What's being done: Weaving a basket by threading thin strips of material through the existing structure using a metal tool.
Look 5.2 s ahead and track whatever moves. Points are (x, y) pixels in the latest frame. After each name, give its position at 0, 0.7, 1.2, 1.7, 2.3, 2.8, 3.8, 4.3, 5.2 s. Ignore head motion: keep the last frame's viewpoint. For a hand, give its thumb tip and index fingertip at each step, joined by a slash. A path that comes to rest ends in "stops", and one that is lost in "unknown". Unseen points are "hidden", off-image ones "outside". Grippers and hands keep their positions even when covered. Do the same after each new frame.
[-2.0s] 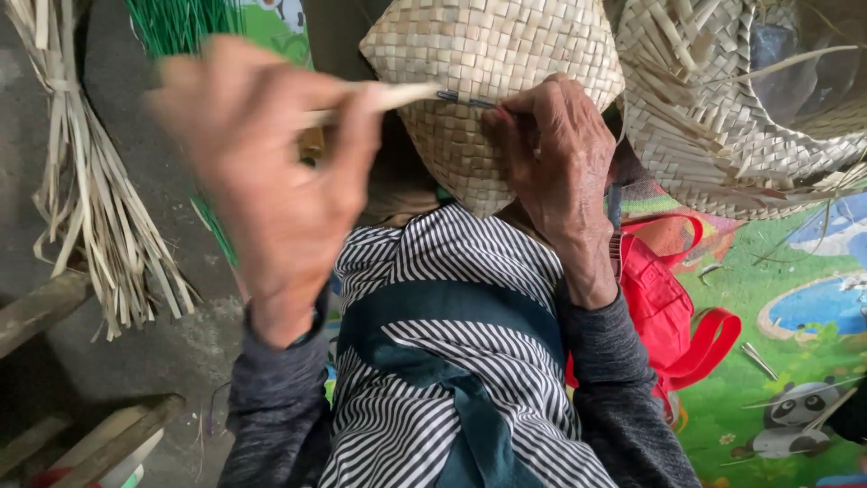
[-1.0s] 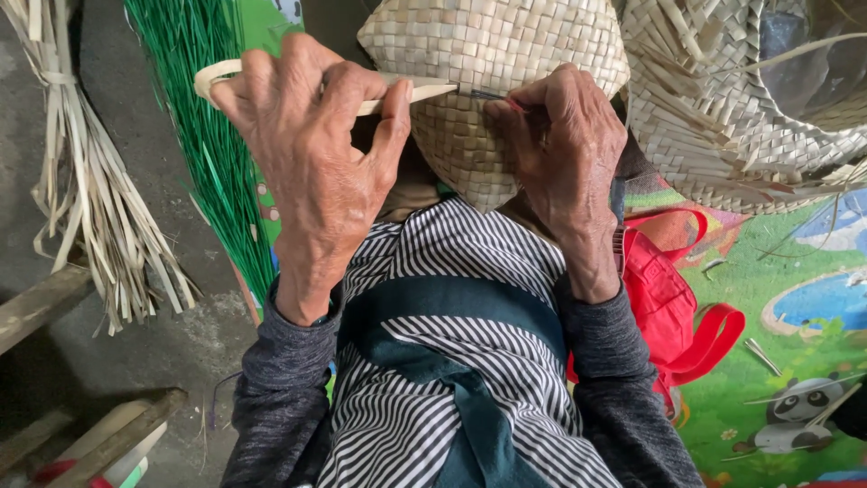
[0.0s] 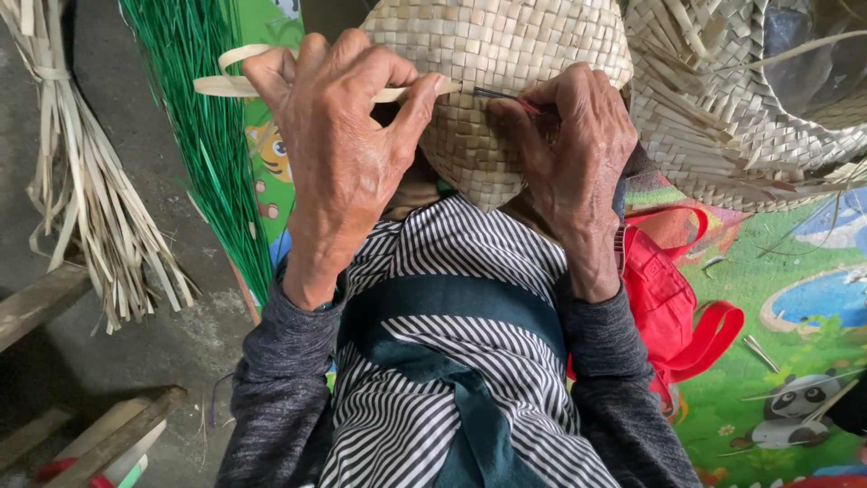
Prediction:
woven straw basket with closed base: (494, 81) (496, 75) (495, 79) (498, 82) (490, 81) (481, 80) (489, 74) (493, 63) (491, 67)
metal weaving tool with red handle: (504, 96) (501, 94) (571, 90) (540, 95) (501, 101) (490, 100) (503, 93) (515, 100) (509, 101)
long pale straw strip: (386, 95) (278, 80) (278, 83) (321, 90) (284, 82) (273, 85) (278, 81) (275, 79) (268, 75)
left hand: (448, 72)/(409, 94) (481, 110)/(459, 70) (471, 109)/(452, 77) (481, 76)/(462, 70) (468, 76)/(445, 81) (461, 85)/(441, 90) (462, 120)/(471, 116) (478, 135)/(487, 114) (450, 101)/(423, 111)
right hand: (490, 105)/(532, 111) (494, 106)/(505, 70) (540, 94)/(547, 108) (699, 122)/(673, 71) (536, 150)/(514, 101) (533, 121)/(506, 99) (511, 114)/(513, 95) (512, 114)/(528, 97) (502, 113)/(529, 108)

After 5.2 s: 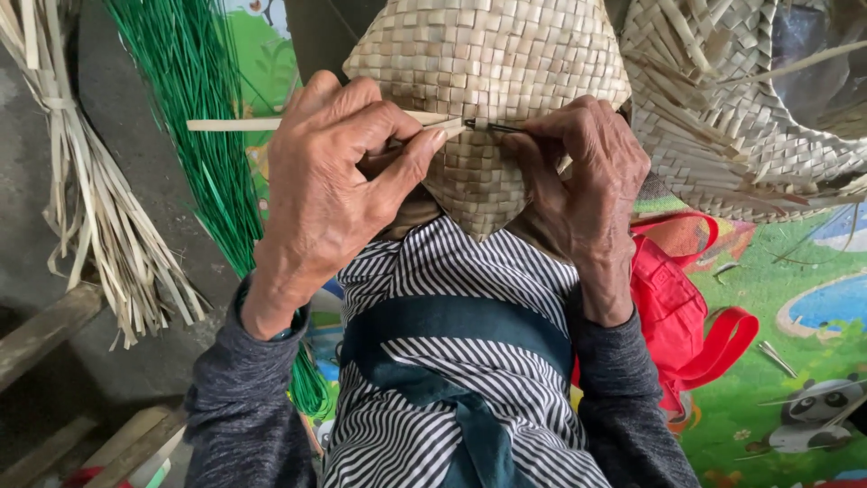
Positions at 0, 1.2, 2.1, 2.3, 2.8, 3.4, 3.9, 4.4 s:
woven straw basket with closed base: (485, 98) (499, 106) (491, 115) (500, 115) (495, 109) (478, 105) (465, 97) (475, 105)
metal weaving tool with red handle: (507, 127) (542, 124) (649, 118) (670, 127) (798, 108) (667, 121) (524, 135) (512, 124)
long pale straw strip: (257, 125) (265, 130) (544, 132) (555, 133) (564, 124) (273, 126) (272, 140) (232, 140)
left hand: (443, 136)/(415, 149) (480, 109)/(446, 129) (455, 132)/(436, 125) (467, 140)/(448, 131) (475, 138)/(468, 113) (415, 127)/(435, 85) (443, 164)/(473, 118) (442, 146)/(460, 144)
right hand: (500, 140)/(527, 135) (511, 142)/(557, 104) (621, 139)/(636, 143) (655, 140)/(663, 153) (792, 139)/(786, 144) (502, 134)/(517, 94) (504, 133)/(512, 123) (504, 139)/(518, 132)

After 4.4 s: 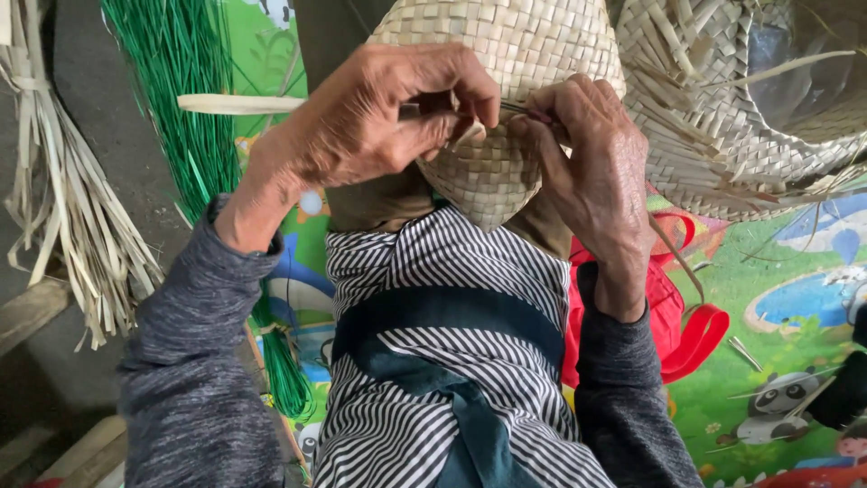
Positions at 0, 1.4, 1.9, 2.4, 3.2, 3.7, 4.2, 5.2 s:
woven straw basket with closed base: (496, 88) (507, 83) (517, 90) (509, 85) (497, 81) (474, 85) (492, 90) (501, 87)
metal weaving tool with red handle: (526, 111) (523, 130) (521, 132) (520, 133) (510, 134) (504, 135) (518, 124) (635, 125)
long pale straw strip: (257, 104) (260, 117) (532, 138) (282, 109) (565, 147) (385, 127) (399, 133) (543, 132)
left hand: (464, 125)/(485, 121) (489, 133)/(470, 103) (484, 130)/(465, 118) (509, 151)/(501, 4) (504, 166)/(488, 2) (387, 131)/(381, 116) (439, 138)/(440, 109) (441, 146)/(431, 128)
right hand: (517, 126)/(531, 119) (514, 148)/(528, 138) (774, 164)/(762, 146) (509, 148)/(532, 127) (835, 174)/(826, 207) (488, 158)/(507, 122) (503, 139)/(520, 132) (608, 128)/(632, 150)

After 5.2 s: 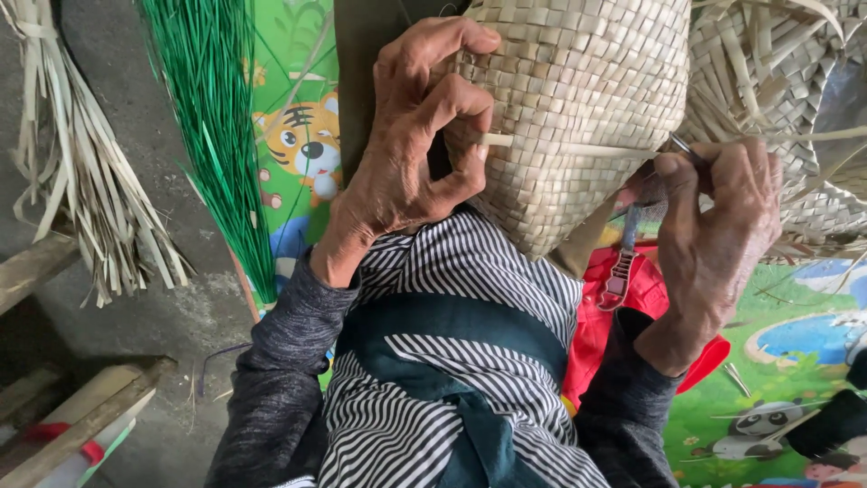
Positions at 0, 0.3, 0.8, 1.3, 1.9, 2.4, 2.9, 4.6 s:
woven straw basket with closed base: (566, 102) (569, 104) (567, 100) (568, 102) (573, 107) (585, 103) (591, 88) (554, 77)
metal weaving tool with red handle: (688, 152) (728, 156) (706, 151) (722, 151) (637, 153) (659, 131) hidden (699, 77)
long pale straw strip: (596, 150) (624, 154) (619, 152) (628, 149) (765, 168) (789, 174) (846, 151) (844, 172)
left hand: (489, 155)/(482, 135) (499, 158)/(489, 130) (518, 151)/(480, 130) (503, 131)/(486, 102) (554, 202)/(488, 28) (579, 95)/(572, 28) (675, 58)/(729, 18) (560, 194)/(545, 9)
right hand: (659, 150)/(681, 177) (698, 157)/(721, 187) (678, 151)/(700, 170) (696, 151)/(715, 166) (599, 166)/(625, 158) (632, 153)/(646, 129) (690, 135)/(676, 142) (698, 110)/(693, 69)

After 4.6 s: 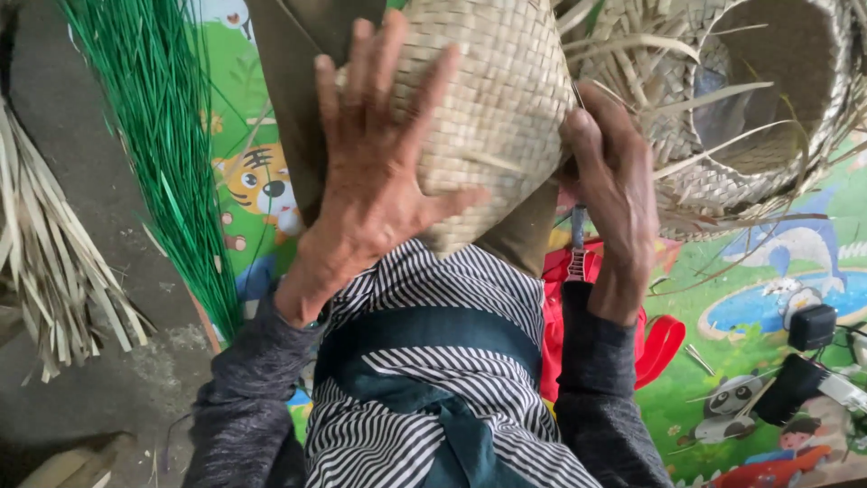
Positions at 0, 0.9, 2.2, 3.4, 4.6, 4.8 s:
woven straw basket with closed base: (467, 108) (478, 121) (489, 132) (478, 130) (480, 118) (484, 122)
metal weaving tool with red handle: (578, 98) hidden (505, 167) (494, 162) (495, 149) (494, 151)
long pale straw strip: (698, 156) (541, 185) (544, 127) (545, 114) (548, 91) (487, 106)
left hand: (492, 204)/(448, 56) (446, 125)/(446, 55) (448, 112)/(437, 55) (462, 134)/(442, 63) (463, 125)/(449, 58) (397, 107)/(429, 72)
right hand: (579, 121)/(577, 93) (550, 305)/(558, 292) (544, 214)/(523, 173) (548, 175)/(513, 154) (527, 166)/(512, 156) (516, 168)/(505, 156)

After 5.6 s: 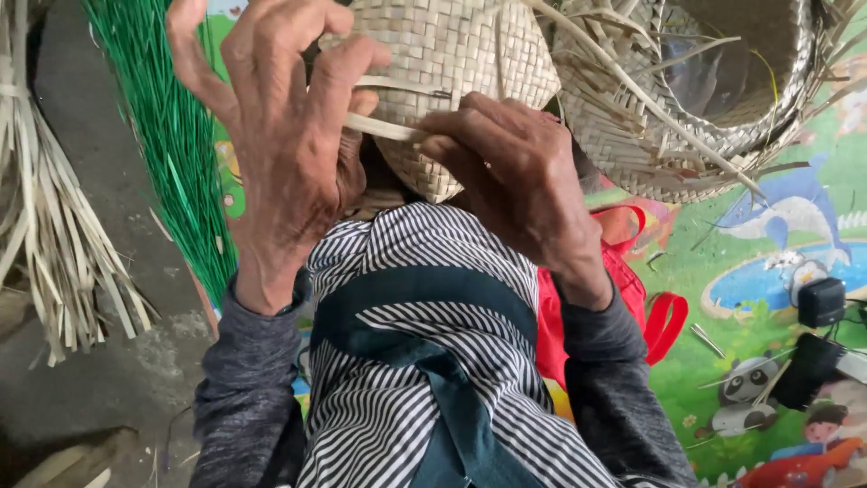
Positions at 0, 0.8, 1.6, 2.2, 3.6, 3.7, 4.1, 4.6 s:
woven straw basket with closed base: (447, 75) (447, 75) (447, 75) (447, 75) (447, 75) (447, 75) (447, 75) (436, 89)
metal weaving tool with red handle: (444, 95) (444, 95) (444, 95) (444, 95) (486, 99) (486, 101) (490, 100) (528, 115)
long pale straw strip: (386, 129) (147, 271) (173, 215) (227, 155) (237, 150) (237, 143) (251, 147) (262, 99)
left hand: (382, 72)/(387, 42) (448, 257)/(454, 194) (257, 184)/(308, 213) (389, 176)/(385, 170) (409, 119)/(391, 102) (410, 117)/(392, 102) (419, 115)/(403, 101) (430, 104)/(408, 92)
right hand: (421, 147)/(421, 128) (228, 273)/(209, 258) (405, 250)/(400, 251) (478, 158)/(493, 126) (477, 127)/(521, 122) (478, 126)/(522, 123) (474, 129)/(526, 122) (494, 135)/(534, 134)

